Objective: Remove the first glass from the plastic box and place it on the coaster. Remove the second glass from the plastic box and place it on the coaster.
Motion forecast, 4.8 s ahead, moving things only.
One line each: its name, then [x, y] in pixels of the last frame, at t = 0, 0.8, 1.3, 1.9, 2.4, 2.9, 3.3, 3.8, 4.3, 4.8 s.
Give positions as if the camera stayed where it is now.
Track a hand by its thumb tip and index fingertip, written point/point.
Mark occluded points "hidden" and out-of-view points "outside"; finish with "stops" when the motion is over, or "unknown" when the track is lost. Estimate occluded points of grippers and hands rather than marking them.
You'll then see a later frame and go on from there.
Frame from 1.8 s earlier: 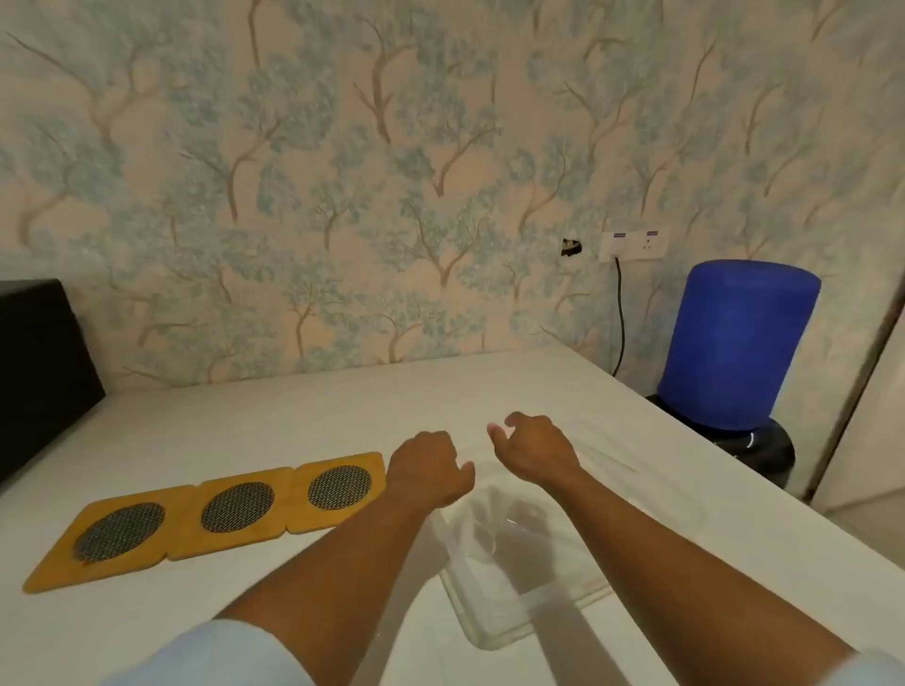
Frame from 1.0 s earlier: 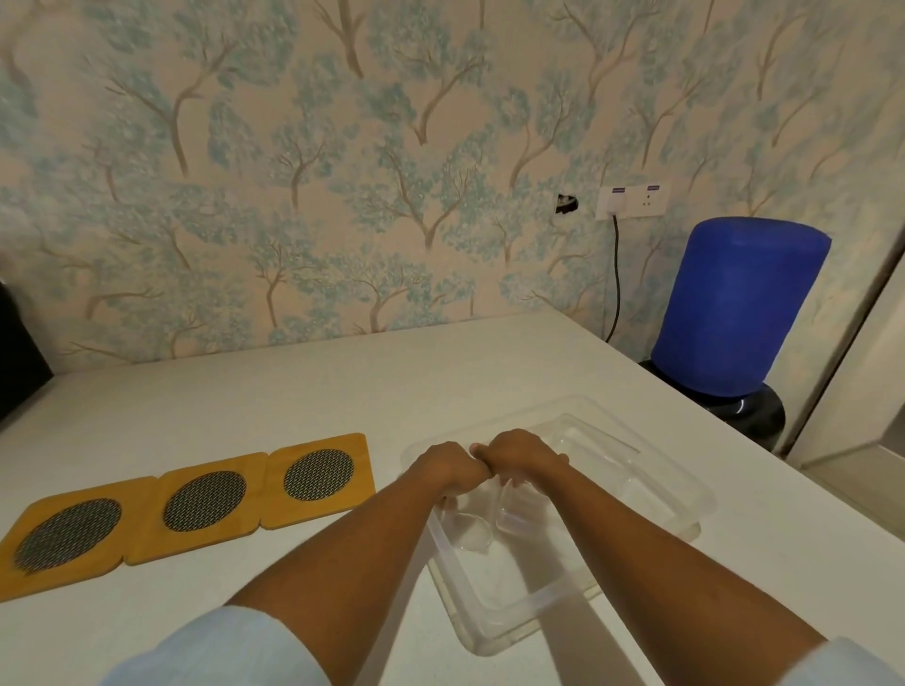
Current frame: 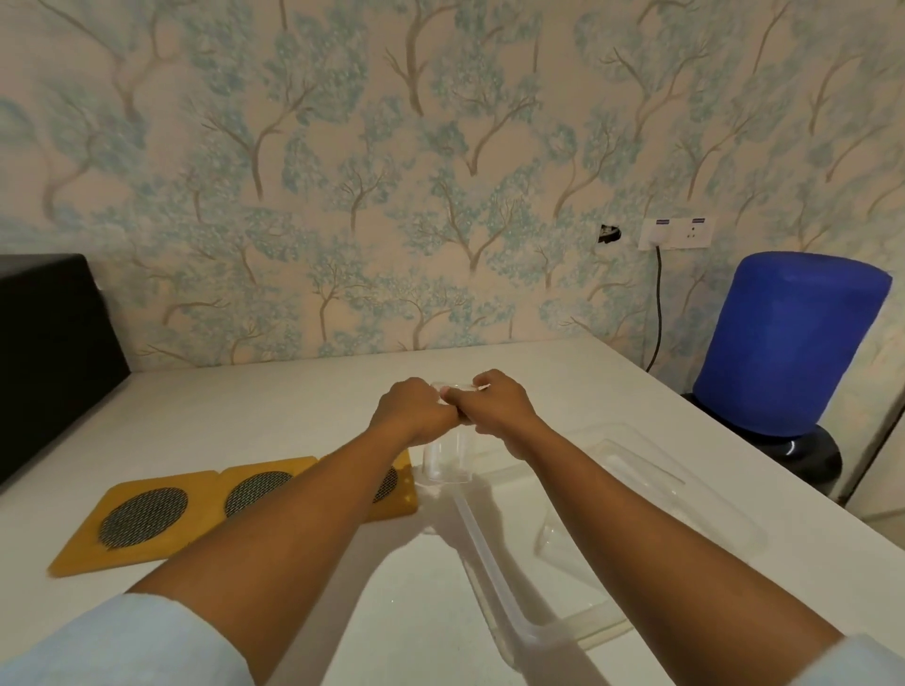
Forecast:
clear drinking glass: [445, 441] [370, 446] stops
clear drinking glass: [561, 545] [561, 545] [561, 545] [561, 545] [567, 540] [572, 536] [565, 517] [498, 440] [366, 446] [285, 459]
left hand: [466, 414]/[443, 415] [388, 449]/[358, 411] [379, 452]/[345, 414] [428, 431]/[408, 379] [545, 495]/[517, 425] [568, 568]/[564, 492] [571, 541]/[553, 488] [507, 417]/[476, 409] [372, 414]/[352, 392] [298, 442]/[262, 404]
right hand: [441, 387]/[469, 387] [366, 439]/[393, 420] [360, 443]/[386, 413] [438, 425]/[461, 406] [544, 468]/[567, 442] [589, 565]/[599, 516] [578, 562]/[583, 498] [484, 465]/[507, 425] [342, 460]/[372, 425] [267, 477]/[303, 426]

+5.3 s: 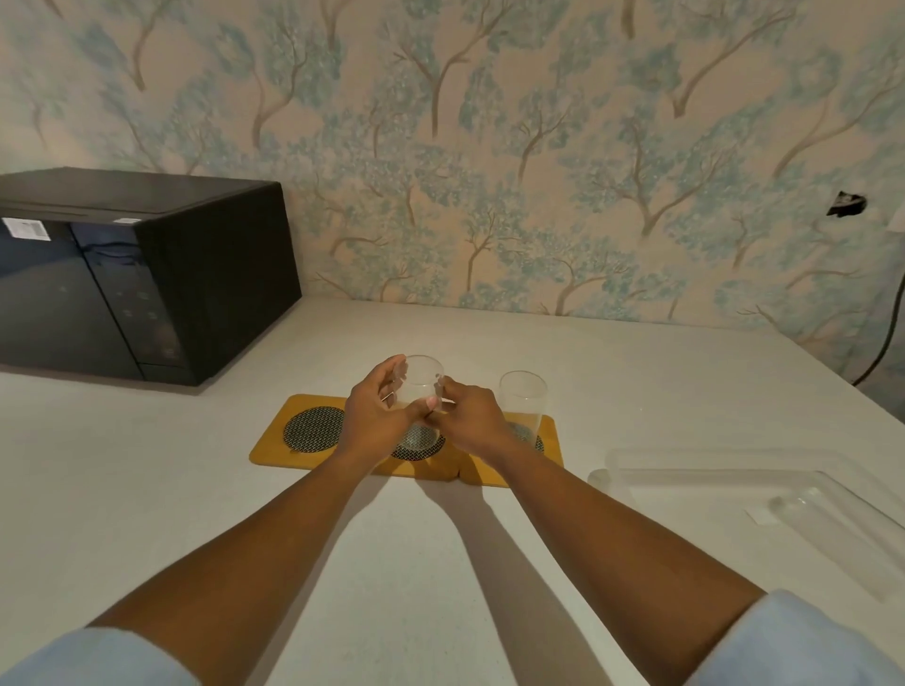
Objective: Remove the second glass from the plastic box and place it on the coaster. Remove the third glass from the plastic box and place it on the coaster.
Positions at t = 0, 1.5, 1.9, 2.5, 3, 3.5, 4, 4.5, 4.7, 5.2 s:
clear drinking glass: [834, 537] [834, 537] [834, 537] hidden hidden [824, 517] [778, 473] [641, 422] [569, 408] [399, 393]
left hand: [435, 400]/[400, 355] [458, 358]/[429, 316] [565, 363]/[537, 320] [722, 428]/[712, 392] [789, 492]/[767, 476] [811, 500]/[793, 490] [787, 430]/[774, 455] [657, 381]/[645, 406] [580, 369]/[573, 388] [407, 354]/[407, 357]
right hand: [422, 410]/[430, 390] [455, 371]/[482, 340] [587, 369]/[610, 346] [771, 418]/[799, 399] [835, 490]/[863, 469] [835, 533]/[858, 511] [763, 469]/[787, 457] [628, 410]/[647, 397] [552, 395]/[576, 376] [376, 384]/[420, 357]

